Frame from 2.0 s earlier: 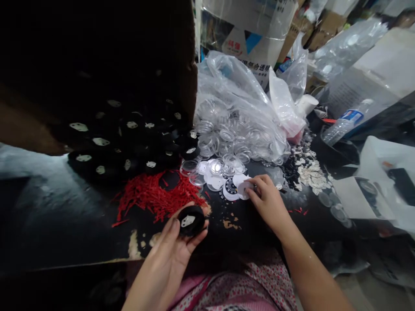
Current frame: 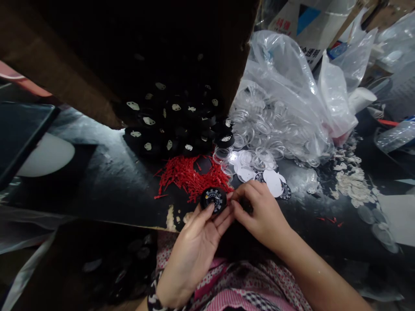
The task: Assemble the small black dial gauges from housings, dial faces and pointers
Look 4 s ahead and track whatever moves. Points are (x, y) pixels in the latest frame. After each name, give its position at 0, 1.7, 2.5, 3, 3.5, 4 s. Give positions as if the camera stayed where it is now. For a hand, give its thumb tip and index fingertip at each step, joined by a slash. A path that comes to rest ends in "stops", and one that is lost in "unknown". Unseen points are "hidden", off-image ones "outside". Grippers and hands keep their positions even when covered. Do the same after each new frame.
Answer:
black round gauge housing: (213, 200) hidden (211, 200) (217, 203) (233, 201) (233, 209)
printed round dial face: (213, 200) hidden (211, 200) (218, 203) (234, 202) hidden
right hand: (236, 201)/(234, 202) (307, 210)/(311, 218) (236, 195)/(236, 196) (242, 204)/(242, 207) (244, 207)/(243, 212) (244, 217)/(247, 227)

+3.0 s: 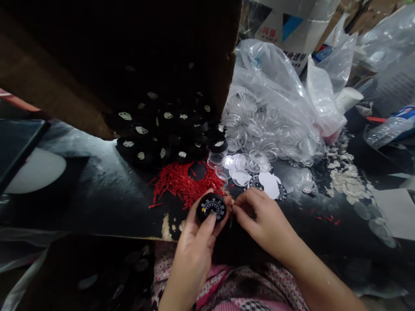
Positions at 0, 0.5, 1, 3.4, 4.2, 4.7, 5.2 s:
black round gauge housing: (211, 209) (227, 207) (227, 215) hidden hidden hidden hidden
printed round dial face: (212, 209) (229, 208) hidden hidden hidden hidden hidden
left hand: (212, 208)/(209, 193) (230, 212)/(227, 198) (231, 220)/(229, 204) unknown
right hand: (236, 208)/(237, 212) (238, 212)/(237, 217) (239, 222)/(242, 232) (187, 162)/(180, 118) (258, 201)/(268, 172) (276, 133)/(278, 127) (245, 127)/(248, 117)

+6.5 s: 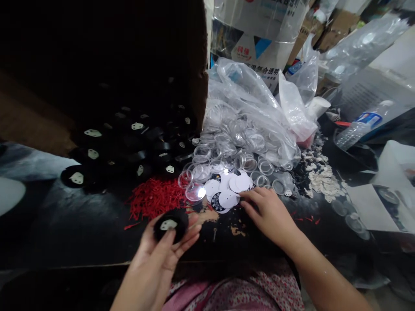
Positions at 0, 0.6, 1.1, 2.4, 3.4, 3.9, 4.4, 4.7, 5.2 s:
black round gauge housing: (171, 226) (187, 220) (205, 215) (205, 218) (178, 236) (174, 224) (200, 221) (201, 229) (204, 223)
printed round dial face: hidden (244, 190) (244, 190) (208, 218) (178, 236) (173, 224) (201, 223) (205, 223) (210, 224)
small red pointer: hidden hidden hidden hidden hidden (203, 221) (204, 227) (208, 227) (212, 226)
left hand: (176, 221)/(171, 211) (176, 211)/(192, 203) (193, 211)/(205, 203) (195, 224)/(199, 209) (177, 238)/(177, 224) (175, 224)/(178, 208) (203, 229)/(201, 212) (204, 237)/(204, 217) (200, 232)/(202, 215)
right hand: (242, 202)/(238, 195) (238, 214)/(235, 215) (245, 198)/(245, 184) (218, 209)/(215, 207) (208, 207)/(213, 208) (207, 221)/(209, 224) (210, 226)/(211, 232) (212, 232)/(216, 242) (209, 227)/(208, 228)

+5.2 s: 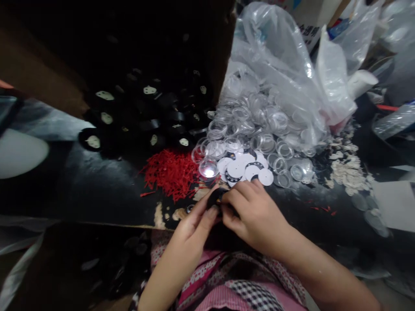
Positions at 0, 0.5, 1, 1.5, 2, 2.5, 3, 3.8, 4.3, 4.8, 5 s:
black round gauge housing: (217, 200) (228, 203) (237, 207) (232, 216) (221, 231) (138, 235) hidden hidden hidden hidden hidden
black round gauge housing: (91, 140) (91, 140) (91, 140) (91, 140) (91, 140) (91, 140) (80, 144) (189, 199) (207, 193) (219, 198) (217, 202)
printed round dial face: (225, 202) (229, 203) (238, 207) hidden hidden hidden hidden hidden hidden hidden hidden
printed round dial face: hidden hidden hidden hidden hidden hidden hidden (242, 169) (223, 200) (220, 200) (217, 204)
small red pointer: (227, 204) (231, 204) (238, 208) hidden hidden hidden hidden hidden hidden hidden hidden
clear round plastic cover: hidden (287, 168) (282, 163) (236, 213) hidden hidden hidden hidden hidden hidden hidden
left hand: (215, 208)/(216, 192) (216, 204)/(219, 192) (227, 203)/(235, 194) (243, 218)/(243, 198) (220, 239)/(222, 217) (150, 230)/(156, 208) (84, 139)/(68, 130) (178, 197)/(190, 185) (194, 190)/(205, 177) (211, 206)/(213, 187) (218, 211)/(218, 191)
right hand: (224, 204)/(222, 205) (274, 171)/(284, 157) (277, 168)/(272, 154) (236, 193)/(240, 203) (223, 193)/(224, 201) (219, 186)/(224, 186) (275, 205)/(270, 203) (248, 169)/(241, 156) (228, 192)/(225, 190) (223, 191)/(232, 194) (221, 201)/(230, 197)

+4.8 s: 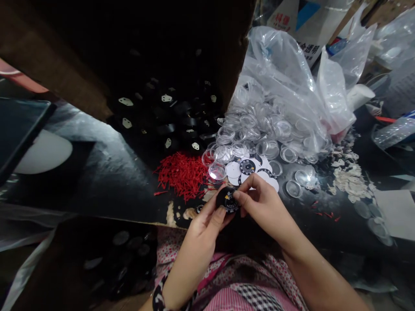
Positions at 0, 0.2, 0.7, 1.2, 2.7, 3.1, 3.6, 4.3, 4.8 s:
black round gauge housing: (228, 200) (226, 203) (196, 210) (203, 198) (228, 197) (234, 203) (231, 205) (186, 248) hidden
printed round dial face: (230, 200) (227, 204) (197, 210) (203, 198) (230, 196) (237, 203) hidden hidden hidden
small red pointer: hidden hidden hidden (224, 198) hidden (237, 204) hidden hidden hidden
clear round plastic cover: (293, 187) (293, 187) (293, 187) (293, 187) (293, 187) (294, 190) (233, 201) hidden hidden
left hand: (222, 206)/(223, 189) (229, 210)/(228, 192) (196, 210)/(194, 200) (202, 197)/(203, 184) (227, 204)/(229, 190) (227, 203)/(229, 194) (234, 205)/(237, 190) (179, 249)/(186, 226) (175, 145)/(156, 128)
right hand: (233, 192)/(241, 195) (231, 202)/(239, 198) (225, 182)/(227, 181) (226, 198)/(230, 202) (235, 199)/(234, 200) (297, 194)/(291, 177) (242, 203)/(230, 192) (232, 196)/(231, 206) (224, 223)/(224, 226)

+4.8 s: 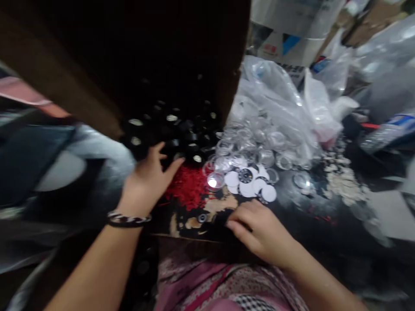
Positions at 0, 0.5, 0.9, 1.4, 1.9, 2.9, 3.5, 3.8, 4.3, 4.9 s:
black round gauge housing: (166, 159) (198, 218) (215, 220) (212, 214) (227, 208) (190, 224) (203, 209) (210, 215) (222, 206) (223, 213)
printed round dial face: (268, 193) (274, 192) (250, 202) (242, 200) (230, 209) (192, 225) (203, 209) (211, 215) (223, 206) (225, 216)
small red pointer: hidden hidden hidden hidden hidden hidden (224, 209) (225, 211) (225, 211) (227, 219)
left hand: (183, 160)/(165, 145) (200, 218)/(204, 202) (223, 215)/(219, 208) (200, 201)/(214, 196) (225, 211)/(225, 197) (192, 224)/(191, 214) (206, 212)/(210, 201) (211, 218)/(209, 206) (222, 209)/(220, 197) (227, 220)/(222, 208)
right hand: (228, 228)/(228, 232) (273, 193)/(275, 187) (259, 202)/(250, 202) (248, 199)/(247, 188) (236, 203)/(238, 201) (216, 200)/(217, 199) (226, 211)/(225, 211) (228, 212)/(230, 213) (231, 211)/(229, 215) (234, 218)/(235, 227)

